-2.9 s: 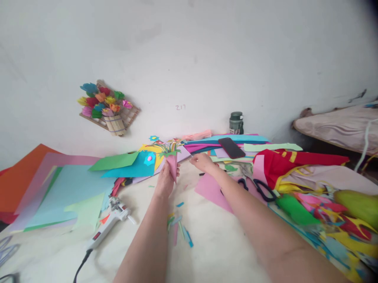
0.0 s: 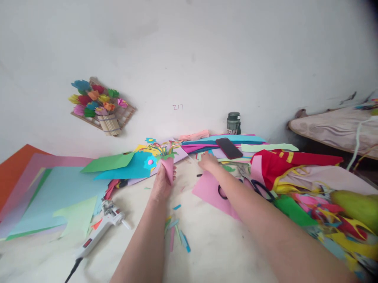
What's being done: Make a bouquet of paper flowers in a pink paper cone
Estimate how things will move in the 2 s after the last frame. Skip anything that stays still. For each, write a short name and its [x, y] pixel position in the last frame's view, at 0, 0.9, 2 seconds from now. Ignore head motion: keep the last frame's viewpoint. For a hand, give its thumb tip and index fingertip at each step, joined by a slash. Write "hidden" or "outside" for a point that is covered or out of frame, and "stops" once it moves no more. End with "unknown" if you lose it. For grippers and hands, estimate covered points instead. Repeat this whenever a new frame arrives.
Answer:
right hand: [201, 162]/[201, 160] [202, 163]/[204, 162] [191, 147]/[194, 146]

